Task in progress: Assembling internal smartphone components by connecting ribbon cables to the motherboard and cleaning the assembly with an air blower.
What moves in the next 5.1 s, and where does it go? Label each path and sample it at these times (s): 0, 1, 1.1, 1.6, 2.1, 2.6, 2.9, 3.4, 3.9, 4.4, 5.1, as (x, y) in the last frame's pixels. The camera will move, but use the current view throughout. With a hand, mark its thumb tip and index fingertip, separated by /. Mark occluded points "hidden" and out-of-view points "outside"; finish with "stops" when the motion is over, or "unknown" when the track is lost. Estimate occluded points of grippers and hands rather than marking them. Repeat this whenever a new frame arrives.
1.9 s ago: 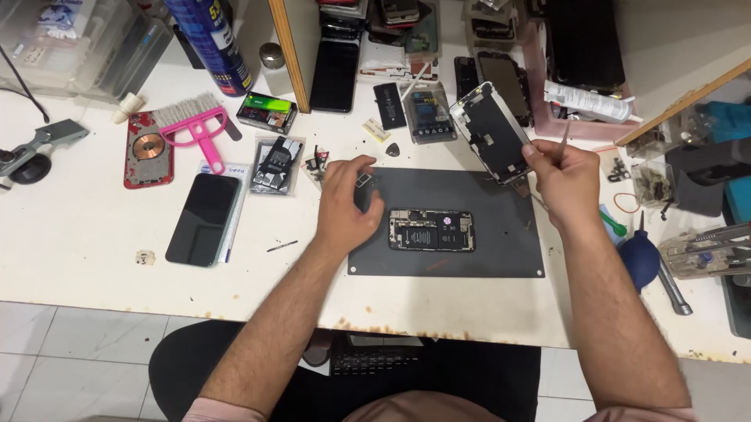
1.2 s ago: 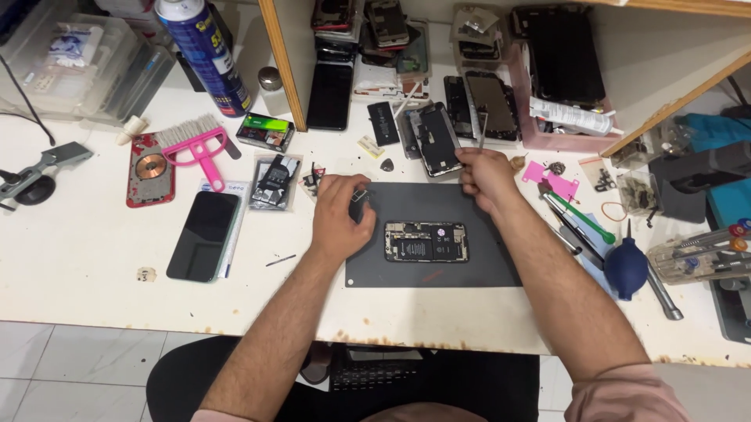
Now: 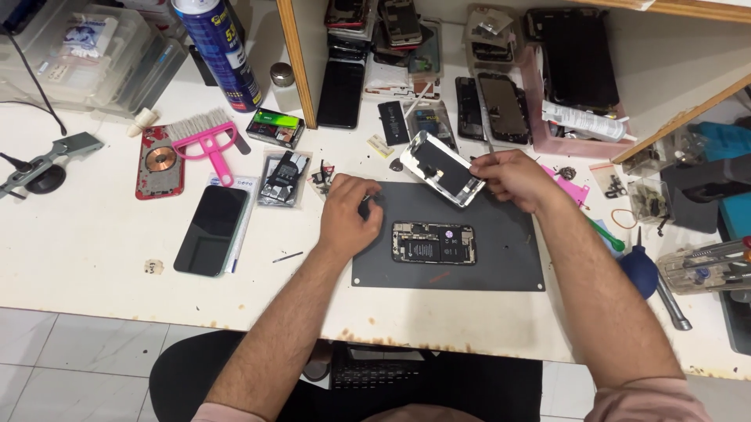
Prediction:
detached phone display panel: (442, 169) (431, 192) (431, 191) (434, 192) (429, 190) stops
open phone body with battery: (433, 243) (433, 243) (433, 243) (433, 243) (433, 243) (433, 241) (436, 244) (435, 244) (433, 223) (419, 180) (467, 198)
thin flat metal pry tool: (489, 144) (460, 164) (460, 165) (458, 171) (489, 200) (488, 215) hidden hidden hidden (476, 233) (493, 222)
left hand: (370, 200)/(379, 191) (368, 198)/(380, 189) (369, 198)/(380, 189) (371, 205)/(382, 195) (390, 221)/(394, 205) (420, 254)/(416, 215) (429, 269)/(422, 214) (421, 271)/(424, 210) (391, 212)/(435, 204) (388, 144)/(456, 157) (475, 175)/(508, 193)
right hand: (475, 172)/(471, 169) (452, 179)/(453, 174) (453, 180)/(452, 173) (457, 182)/(452, 169) (475, 222)/(478, 225) (471, 235)/(476, 211) (476, 272)/(474, 221) (471, 278)/(471, 221) (440, 262)/(460, 241) (487, 260)/(481, 240) (501, 251)/(508, 224)

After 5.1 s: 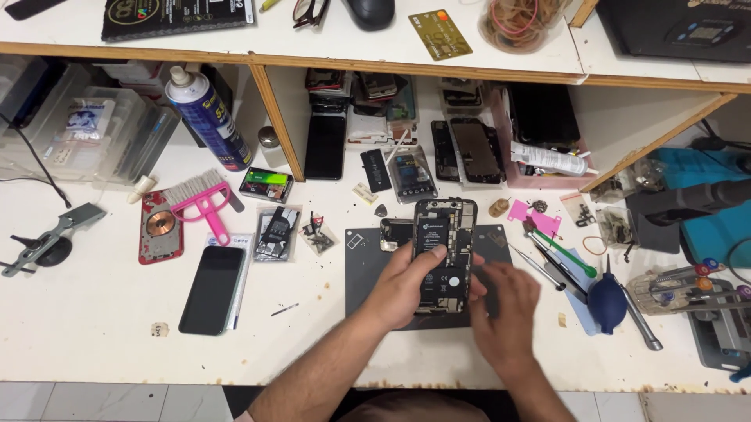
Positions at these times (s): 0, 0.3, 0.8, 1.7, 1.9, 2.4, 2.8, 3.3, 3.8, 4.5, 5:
open phone body with battery: (442, 256) (444, 258) (441, 265) (443, 270) (442, 272) (445, 274) (443, 274) (439, 272) (404, 262) stops
thin flat metal pry tool: (463, 284) (469, 286) (485, 293) stops
left hand: (444, 246)/(474, 257) (438, 245)/(450, 236) (421, 252)/(442, 246) (428, 258)/(455, 251) (422, 279)/(433, 258) (435, 261)/(457, 254) (437, 263)/(456, 263) (422, 252)/(421, 247) (397, 251)/(413, 253) stops
right hand: (480, 293)/(484, 269) (479, 260)/(484, 239) (462, 279)/(468, 255) (446, 304)/(464, 261) (445, 305)/(469, 259) (482, 234)/(481, 227) (481, 232)/(477, 232) (481, 227)/(478, 231) (481, 231)/(479, 233) (490, 230)/(488, 227) (485, 240)/(483, 232)

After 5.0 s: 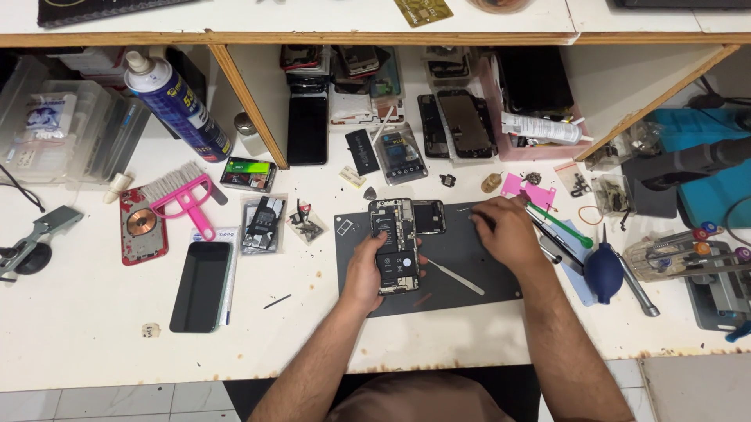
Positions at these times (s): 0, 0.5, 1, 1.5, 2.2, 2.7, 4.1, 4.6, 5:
left hand: (384, 233)/(403, 235) (384, 234)/(401, 234) (393, 241)/(408, 240) (375, 236)/(417, 239) (371, 231)/(402, 229) (365, 230)/(396, 226) (372, 233)/(388, 233) (381, 231)/(396, 238) (387, 227)/(401, 234)
right hand: (477, 218)/(475, 209) (475, 218)/(472, 213) (473, 214)/(472, 211) (449, 222)/(445, 202) (416, 253)/(412, 224) (399, 269)/(393, 232) (390, 308)/(393, 270) (391, 290)/(399, 257) (389, 290)/(398, 254)

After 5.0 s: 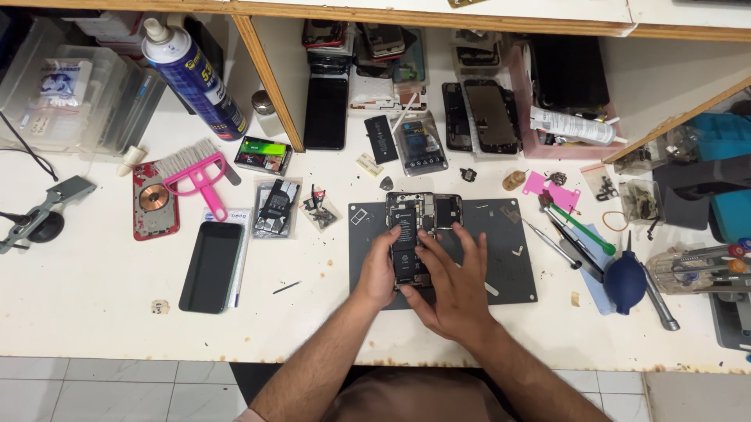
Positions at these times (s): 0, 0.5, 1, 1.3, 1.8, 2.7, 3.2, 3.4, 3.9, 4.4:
left hand: (408, 221)/(422, 229) (404, 225)/(420, 233) (405, 224)/(423, 238) (393, 230)/(414, 228) stops
right hand: (405, 285)/(417, 249) (405, 287)/(415, 253) (403, 289)/(413, 254) (404, 290)/(415, 257) (405, 291)/(417, 259) (406, 291)/(417, 258) (407, 291)/(418, 259) (407, 291)/(418, 260) (407, 292)/(418, 259) (426, 277)/(438, 244)

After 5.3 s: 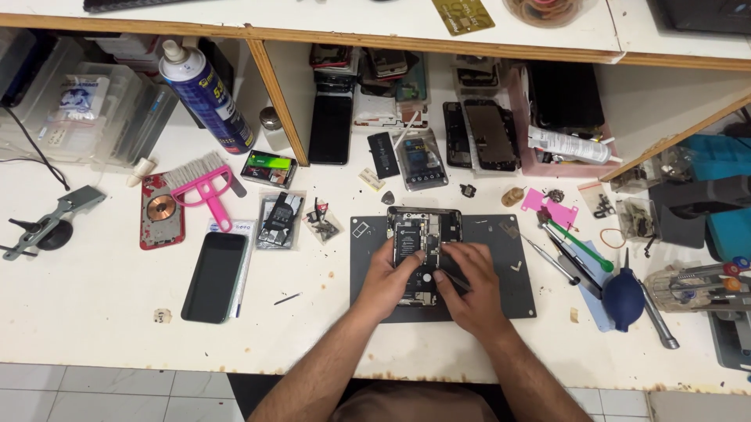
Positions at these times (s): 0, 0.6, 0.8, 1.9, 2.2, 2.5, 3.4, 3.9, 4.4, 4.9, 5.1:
open phone body with battery: (415, 258) (395, 247) (402, 251) (409, 274) (414, 273) (427, 273) (425, 266) (424, 266) (437, 268) stops
thin flat metal pry tool: hidden (452, 281) (452, 279) (543, 256) (547, 265) (556, 277) stops
left hand: (424, 251)/(424, 246) (400, 236)/(397, 229) (395, 237)/(395, 232) (396, 262)/(393, 250) (396, 266)/(392, 254) (422, 268)/(420, 244) (437, 260)/(428, 237) (434, 260)/(428, 239) (427, 266)/(432, 239) stops
right hand: (437, 272)/(442, 246) (460, 292)/(459, 278) (460, 291)/(459, 277) (551, 271)/(548, 260) (544, 270)/(548, 257) (465, 279)/(471, 258) (442, 274)/(448, 248) (442, 274)/(446, 250) (451, 263)/(452, 250) (461, 256)/(462, 245) (453, 256)/(452, 252)

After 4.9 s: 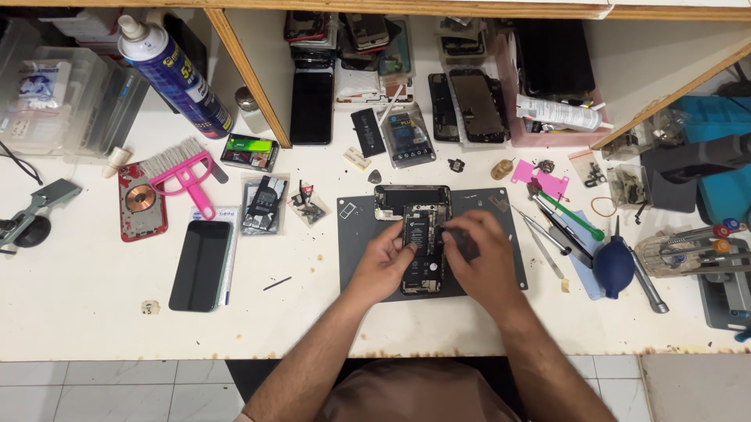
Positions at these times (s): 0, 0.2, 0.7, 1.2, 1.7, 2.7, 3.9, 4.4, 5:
right hand: (447, 234)/(447, 223) (438, 235)/(437, 230) (434, 234)/(434, 230) (437, 235)/(434, 231) (438, 234)/(435, 230) (434, 236)/(429, 226) (433, 239)/(434, 232) (452, 242)/(465, 235) (466, 244)/(476, 228)

